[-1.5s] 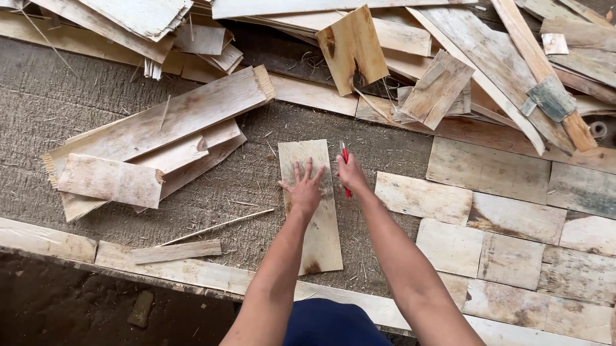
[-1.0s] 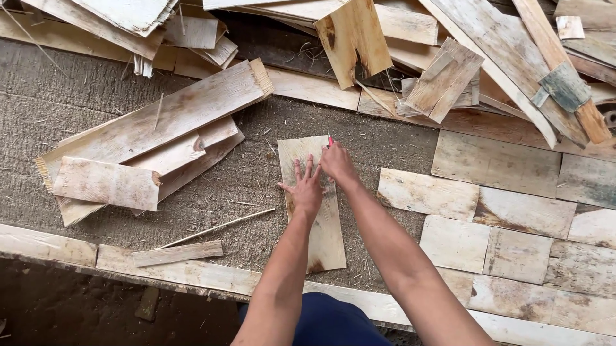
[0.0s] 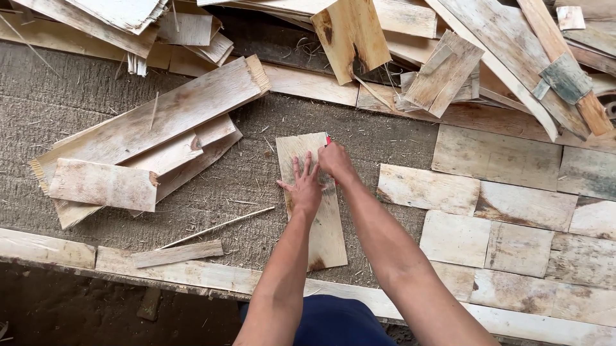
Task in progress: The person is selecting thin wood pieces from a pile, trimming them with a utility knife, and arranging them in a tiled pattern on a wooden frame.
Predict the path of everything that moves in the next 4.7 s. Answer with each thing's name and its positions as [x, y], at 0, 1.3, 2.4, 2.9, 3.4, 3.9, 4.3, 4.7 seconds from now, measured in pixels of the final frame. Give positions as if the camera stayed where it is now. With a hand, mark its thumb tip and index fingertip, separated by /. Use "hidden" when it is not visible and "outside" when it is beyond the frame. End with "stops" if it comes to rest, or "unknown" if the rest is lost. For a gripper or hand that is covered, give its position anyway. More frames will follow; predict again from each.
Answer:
red utility knife: [331, 152] [343, 175] [338, 158] [334, 160] [333, 166] [334, 171] [335, 176] [335, 180]
right hand: [318, 154]/[326, 160] [333, 171]/[336, 183] [326, 156]/[334, 161] [321, 157]/[326, 163] [322, 164]/[326, 169] [324, 169]/[327, 176] [325, 172]/[328, 179] [326, 177]/[328, 185]

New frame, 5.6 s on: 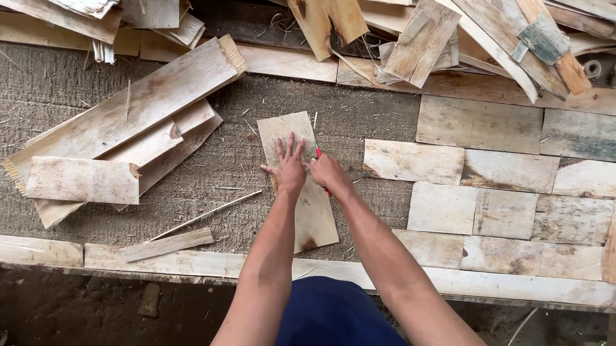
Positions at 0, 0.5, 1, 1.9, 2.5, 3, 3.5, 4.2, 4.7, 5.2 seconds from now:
red utility knife: [322, 168] [323, 175] [325, 175] [329, 191] [332, 200] [338, 198] [330, 202] [331, 204] [332, 206] [332, 213]
left hand: [304, 167]/[304, 141] [305, 168]/[303, 143] [309, 180]/[310, 155] [311, 180]/[309, 155] [313, 179]/[311, 155] [316, 202]/[316, 175] stops
right hand: [313, 166]/[316, 174] [314, 172]/[318, 181] [315, 173]/[318, 181] [321, 187]/[324, 192] [323, 196]/[325, 204] [327, 189]/[330, 197] [319, 198]/[328, 198] [320, 201]/[326, 203] [321, 203]/[331, 202] [325, 210]/[333, 209]

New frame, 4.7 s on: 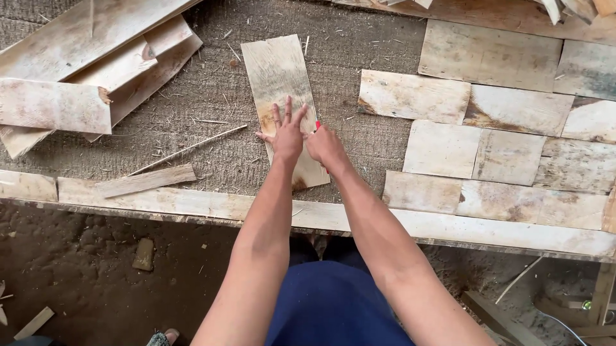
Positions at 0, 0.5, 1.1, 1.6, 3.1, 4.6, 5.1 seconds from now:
red utility knife: [321, 140] [322, 148] [324, 159] [320, 160] [322, 173] [322, 182] [323, 184]
left hand: [303, 136]/[306, 108] [305, 135]/[306, 107] [306, 135]/[305, 104] [309, 148]/[305, 122] [309, 149]/[306, 123] [308, 162]/[307, 137] [309, 162]/[307, 137]
right hand: [310, 134]/[321, 137] [314, 143]/[323, 145] [314, 150]/[321, 155] [312, 150]/[319, 152] [312, 169]/[321, 170] [313, 180]/[323, 179] [314, 182]/[323, 180]

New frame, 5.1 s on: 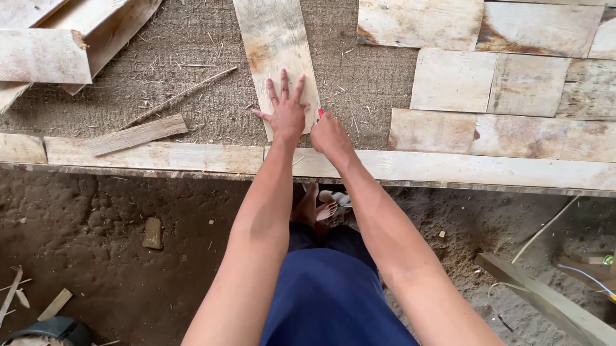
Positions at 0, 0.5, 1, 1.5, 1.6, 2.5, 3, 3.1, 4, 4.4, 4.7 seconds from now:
red utility knife: [324, 128] [327, 136] [329, 143] [334, 159] [340, 158] [311, 108] [323, 58] [322, 56] [345, 11] [354, 25] [353, 30]
long thin wood sliver: hidden hidden hidden [324, 77] [330, 72] [238, 33] [184, 11] stops
left hand: [308, 105]/[304, 76] [308, 105]/[304, 76] [309, 104]/[304, 75] [310, 104]/[305, 75] [309, 102]/[305, 73] [302, 75]/[307, 80] [235, 41]/[224, 28] [252, 51]/[240, 37] [246, 39]/[250, 38] [245, 41]/[248, 43] [248, 44]/[252, 46]
right hand: [315, 124]/[325, 124] [318, 134]/[329, 133] [320, 140]/[331, 138] [323, 149]/[332, 151] [327, 150]/[331, 159] [302, 119]/[311, 127] [310, 63]/[317, 71] [310, 65]/[314, 71] outside [334, 9]/[343, 13] [332, 16]/[340, 18]

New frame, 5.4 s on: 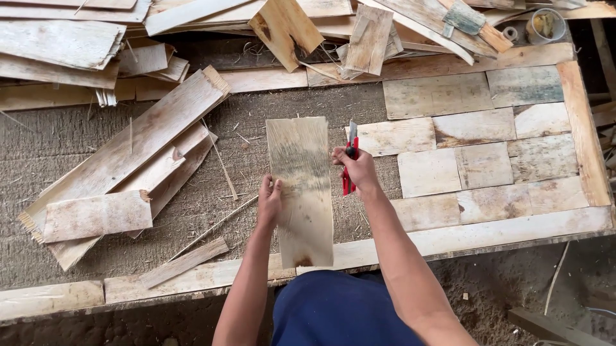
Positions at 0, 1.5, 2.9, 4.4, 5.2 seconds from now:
pale veneer sheet with grey and brown stains: [302, 191] [287, 179] stops
red utility knife: [350, 159] [301, 141] [315, 163] [302, 146] [312, 172]
left hand: [274, 184]/[276, 182] [297, 169]/[293, 150] stops
right hand: [334, 149]/[336, 150] [293, 142]/[300, 142] [301, 166]/[312, 170] [290, 152]/[299, 154] [304, 177]/[313, 178]

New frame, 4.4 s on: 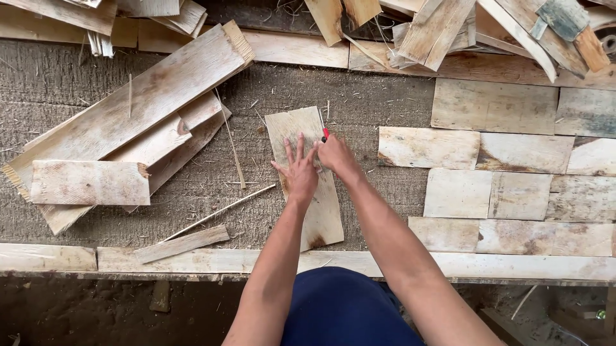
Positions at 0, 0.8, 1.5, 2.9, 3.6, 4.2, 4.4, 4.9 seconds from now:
pale veneer sheet with grey and brown stains: [305, 179] [305, 179] [300, 188] [406, 173] [349, 186] [356, 179] [365, 172] [373, 164]
red utility knife: [328, 144] [334, 176] [341, 211] [440, 250] [428, 220] [458, 199] [469, 195] [469, 183]
left hand: [317, 170]/[317, 146] [315, 168]/[318, 146] [277, 163]/[268, 157] [340, 145]/[343, 128] [267, 187]/[265, 159] [265, 189]/[263, 187] [268, 166]/[267, 168] [284, 165]/[281, 161]
right hand: [314, 151]/[322, 151] [325, 182]/[332, 180] [335, 217]/[336, 218] [439, 237]/[437, 238] [416, 207]/[417, 211] [458, 186]/[441, 187] [452, 190]/[452, 186] [461, 180]/[461, 175]

